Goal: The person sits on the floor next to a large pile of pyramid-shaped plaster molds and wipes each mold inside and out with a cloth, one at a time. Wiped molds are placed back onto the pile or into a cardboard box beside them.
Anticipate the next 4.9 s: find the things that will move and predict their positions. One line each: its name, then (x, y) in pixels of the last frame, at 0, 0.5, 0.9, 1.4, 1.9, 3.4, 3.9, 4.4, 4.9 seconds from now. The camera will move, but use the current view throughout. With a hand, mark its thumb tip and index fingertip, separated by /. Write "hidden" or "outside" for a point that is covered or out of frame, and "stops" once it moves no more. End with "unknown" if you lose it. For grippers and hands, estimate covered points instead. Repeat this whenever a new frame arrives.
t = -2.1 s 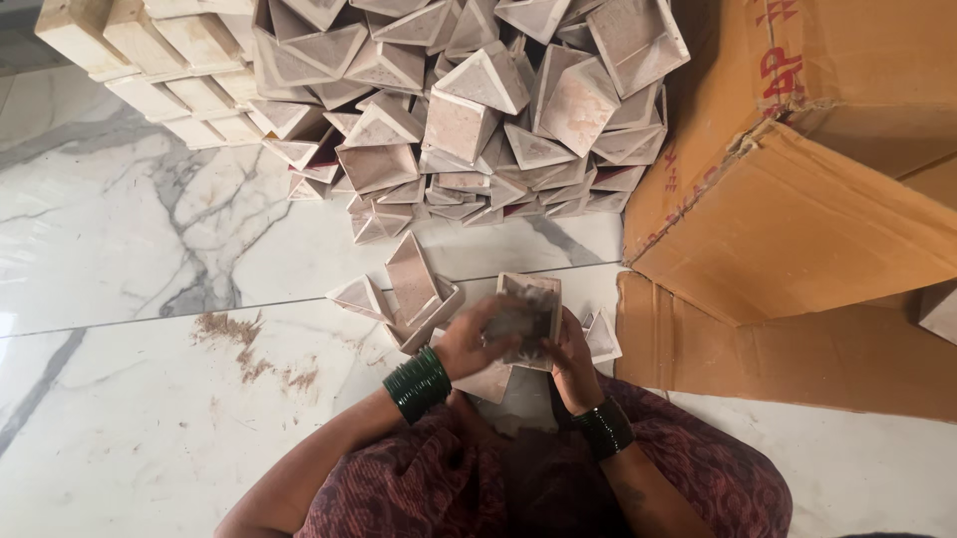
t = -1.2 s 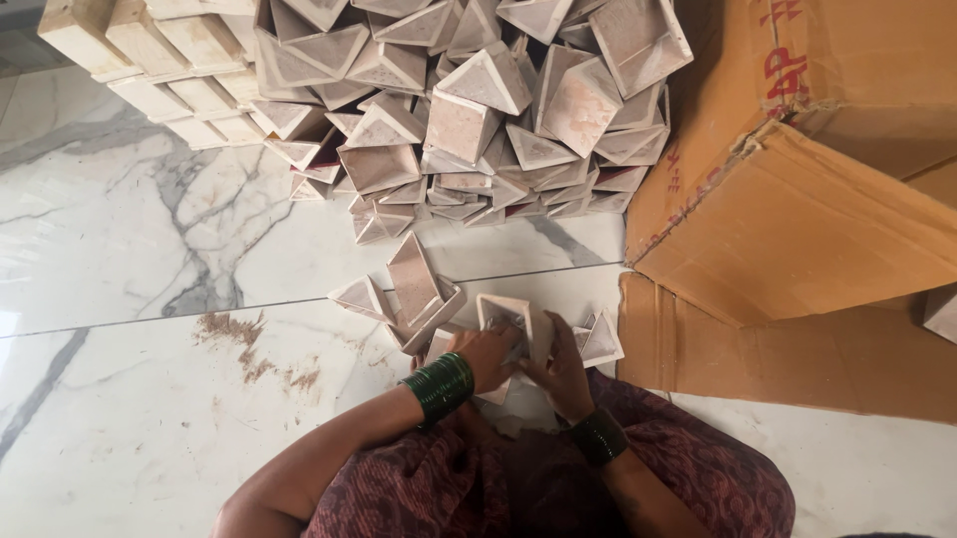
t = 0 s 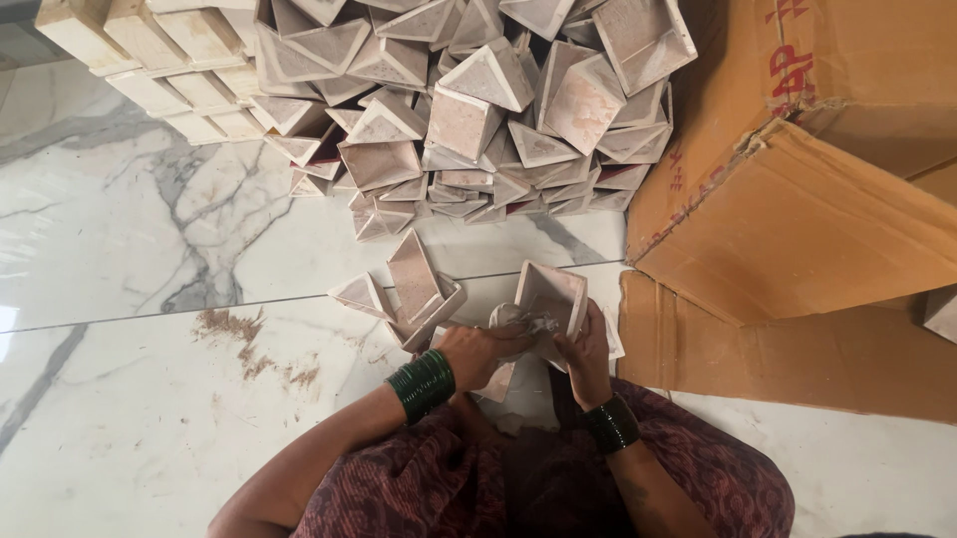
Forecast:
pyramid-shaped plaster mold: (550, 309) (523, 321) (540, 317) (517, 346) (527, 340) (529, 326) (503, 340) (529, 319) (539, 311)
gray wiping cloth: (517, 324) (513, 327) (511, 289) (489, 298) (479, 303) (486, 337) (467, 302) (517, 308) (486, 309)
left hand: (492, 358)/(538, 337) (503, 375)/(518, 342) (499, 325)/(526, 298) (487, 326)/(499, 298) (483, 316)/(485, 296) (504, 339)/(496, 327) (473, 334)/(480, 308) (504, 343)/(534, 329) (476, 334)/(505, 313)
right hand: (557, 336)/(576, 297) (532, 355)/(550, 306) (547, 339)/(563, 298) (526, 366)/(543, 314) (535, 363)/(550, 310) (533, 358)/(562, 306) (530, 377)/(528, 314) (557, 335)/(553, 304) (578, 326)/(565, 302)

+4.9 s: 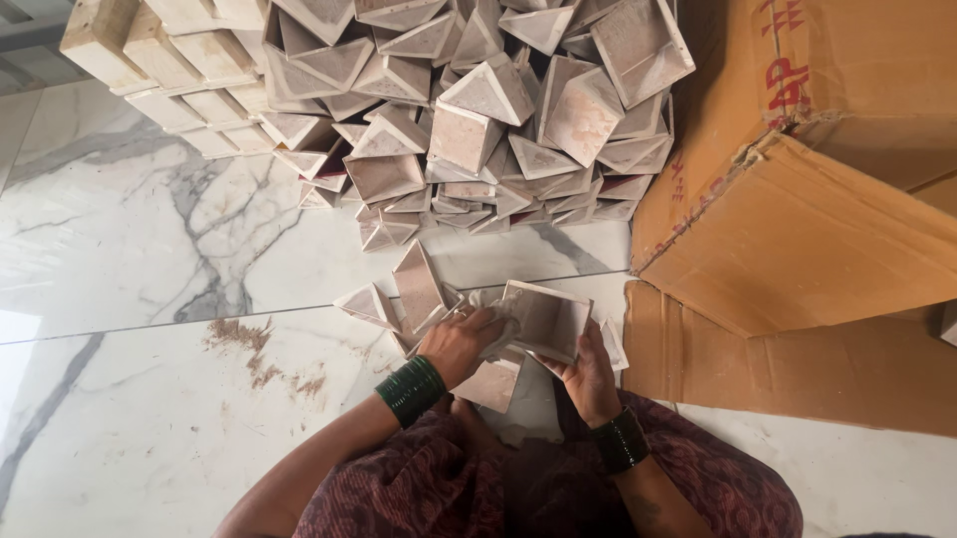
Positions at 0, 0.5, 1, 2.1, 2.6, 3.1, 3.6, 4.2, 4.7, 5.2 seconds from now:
pyramid-shaped plaster mold: (544, 321) (540, 321) (515, 346) (535, 322) (567, 306) (577, 291) (547, 147) (502, 77) (498, 69) (498, 69)
gray wiping cloth: (490, 318) (496, 319) (505, 329) (493, 321) (494, 326) (507, 335) (507, 352) (491, 360) (484, 373) (632, 335)
left hand: (481, 344)/(510, 323) (489, 355)/(519, 331) (514, 398)/(525, 341) (482, 351)/(512, 331) (476, 358)/(499, 329) (498, 366)/(509, 336) (502, 383)/(517, 366) (491, 389)/(502, 371) (495, 389)/(492, 349) (476, 376)/(484, 337)
right hand: (583, 336)/(570, 311) (580, 336)/(570, 312) (537, 356)/(533, 321) (579, 334)/(556, 311) (603, 325)/(603, 300) (610, 314)/(625, 281) (582, 218)/(614, 147) (579, 123)/(562, 83) (470, 410)/(489, 346) (624, 339)/(636, 315)

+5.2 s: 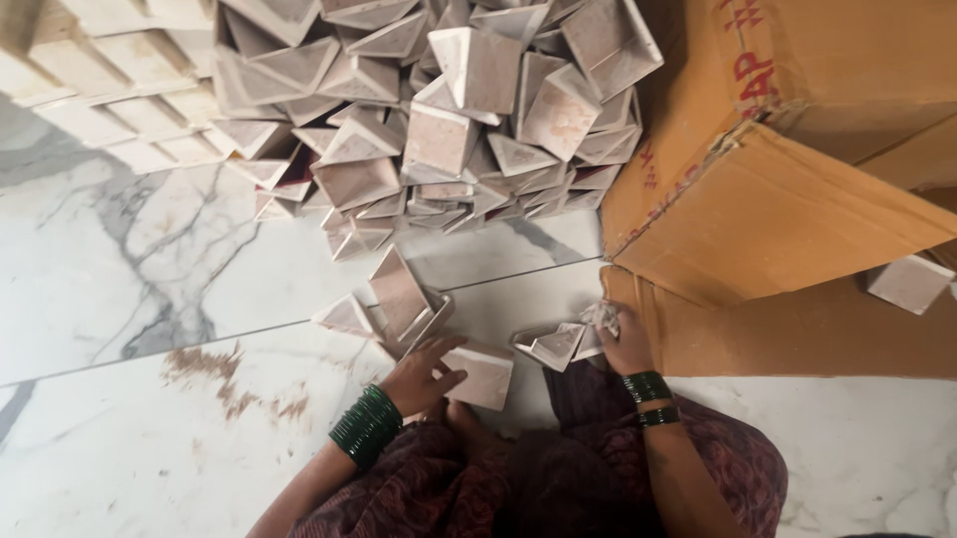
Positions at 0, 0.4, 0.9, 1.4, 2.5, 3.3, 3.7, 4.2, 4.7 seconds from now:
gray wiping cloth: (603, 317) (571, 306) (538, 336) (478, 328) (499, 330) (543, 322) (581, 307) (566, 321) (555, 331)
pyramid-shaped plaster mold: (588, 341) (555, 319) (506, 320) (506, 320) (506, 320) (509, 327) (530, 284) (524, 287) (510, 309)
small triangular plaster mold: (552, 347) (516, 329) (445, 314) stops
long rectangular-sided plaster mold: (477, 375) (477, 375) (477, 375) (477, 375) (442, 367) (374, 403) stops
left hand: (464, 375)/(466, 336) (345, 359)/(350, 328) (205, 445)/(229, 428) (239, 521)/(314, 510) (246, 483)/(270, 463) (300, 481)/(290, 494) (340, 464)/(337, 470) (330, 437)/(332, 419) (327, 433)/(328, 414)
right hand: (596, 322)/(604, 298) (560, 312)/(580, 281) (518, 341)/(541, 325) (462, 333)/(460, 318) (477, 332)/(498, 315) (529, 337)/(539, 299) (568, 294)/(564, 287) (575, 284)/(548, 287) (555, 293)/(549, 298)

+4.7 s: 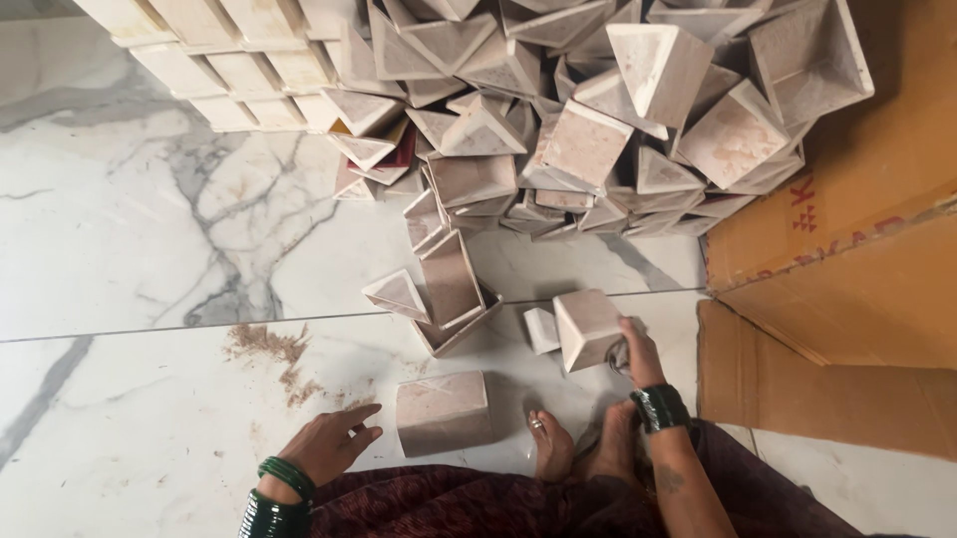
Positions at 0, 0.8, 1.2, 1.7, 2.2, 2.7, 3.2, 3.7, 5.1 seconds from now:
gray wiping cloth: (618, 354) (631, 347) (612, 333) hidden hidden hidden hidden hidden (504, 370)
pyramid-shaped plaster mold: (588, 329) (601, 326) (575, 339) (595, 314) (544, 319) (561, 328) (600, 332) (522, 376) (470, 424)
left hand: (379, 431)/(377, 408) (376, 433)/(374, 410) (377, 433)/(374, 409) (377, 434)/(373, 410) (380, 431)/(377, 407) (387, 428)/(385, 404) (397, 423)/(397, 396) (435, 395)/(431, 353) (442, 392)/(449, 375)
right hand: (625, 315)/(613, 318) (633, 307)/(616, 306) (592, 325)/(609, 297) (604, 320)/(615, 295) (542, 339)/(546, 312) (569, 319)/(573, 301) (641, 313)/(602, 298) (560, 337)/(524, 337) (526, 362)/(498, 350)

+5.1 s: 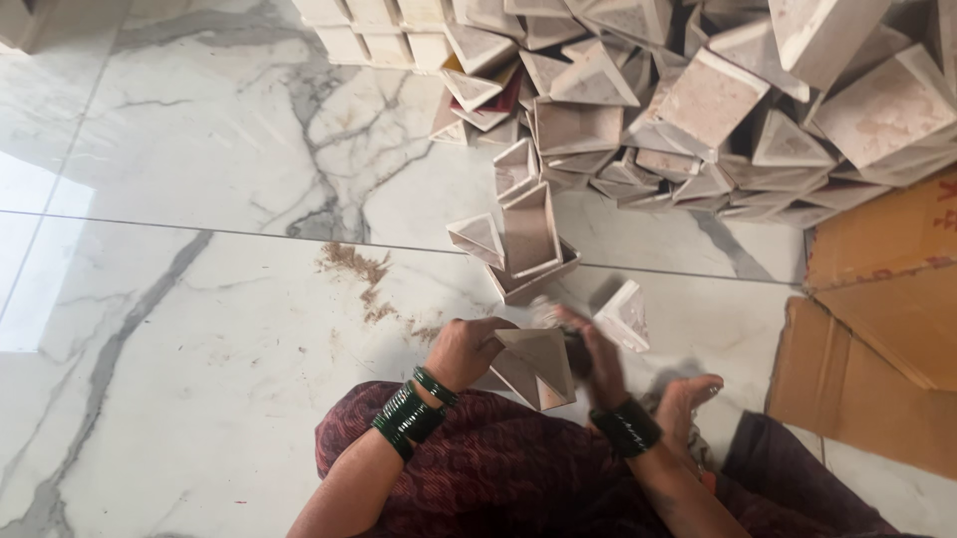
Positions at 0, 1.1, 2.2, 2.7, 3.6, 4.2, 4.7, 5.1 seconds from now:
gray wiping cloth: (565, 332) (570, 366) (598, 334) hidden hidden (615, 326) (535, 341) (619, 309)
pyramid-shaped plaster mold: (532, 366) (544, 311) (528, 320) (538, 323) (562, 350) (549, 337) (551, 340) (555, 344)
left hand: (502, 340)/(511, 326) (506, 318)/(509, 287) (490, 327)/(493, 274) (501, 355)/(512, 298) (540, 414)/(530, 293) (535, 379)/(524, 293) (535, 388)/(533, 301) (543, 390)/(536, 298)
right hand: (590, 328)/(562, 313) (571, 346)/(585, 294) (615, 349)/(625, 336) (501, 391)/(519, 328) (578, 339)/(588, 297) (641, 308)/(634, 287) (544, 366)/(533, 336) (638, 321)/(629, 283)

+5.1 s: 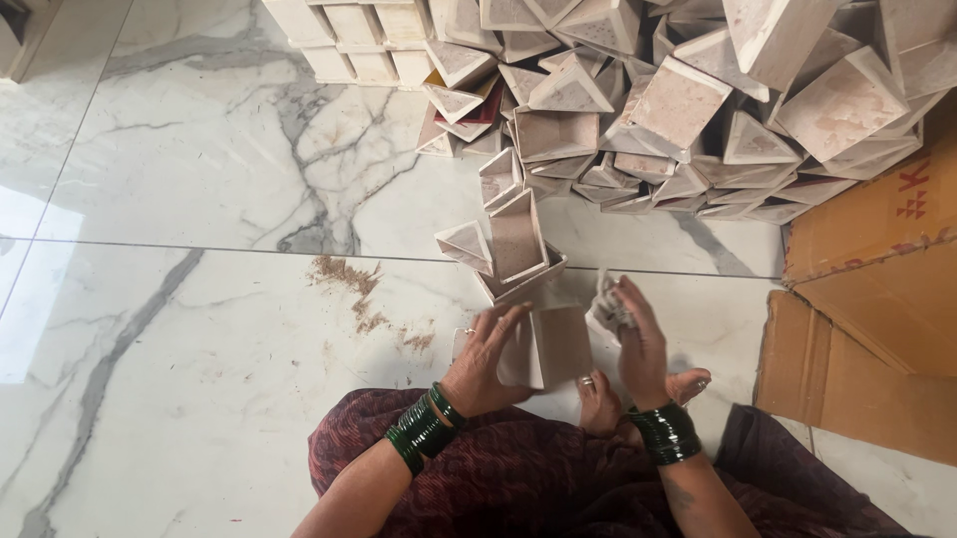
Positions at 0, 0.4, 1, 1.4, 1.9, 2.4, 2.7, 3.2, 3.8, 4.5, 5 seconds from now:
gray wiping cloth: (607, 311) (537, 338) (525, 331) (554, 354) (551, 318) (575, 316) (574, 352) (587, 336) (509, 354) (584, 323) (554, 377)
pyramid-shaped plaster mold: (546, 347) (525, 349) (518, 345) (496, 311) (517, 344) (522, 324) (530, 352) (536, 344) (536, 332) (516, 319) (548, 346)
left hand: (536, 393)/(525, 302) (528, 382)/(516, 298) (528, 386)/(506, 290) (516, 348)/(458, 268) (528, 389)/(501, 294) (499, 331)/(480, 284) (507, 345)/(495, 332) (532, 394)/(508, 307) (526, 392)/(518, 315) (513, 338)/(494, 298) (542, 402)/(521, 305)
right hand: (626, 322)/(615, 284) (558, 355)/(536, 334) (526, 374)/(510, 366) (581, 375)/(566, 380) (563, 349)/(549, 320) (587, 342)/(578, 299) (574, 340)/(564, 324) (586, 334)/(581, 305) (527, 370)/(506, 351) (607, 321)/(603, 297) (559, 361)/(542, 339)

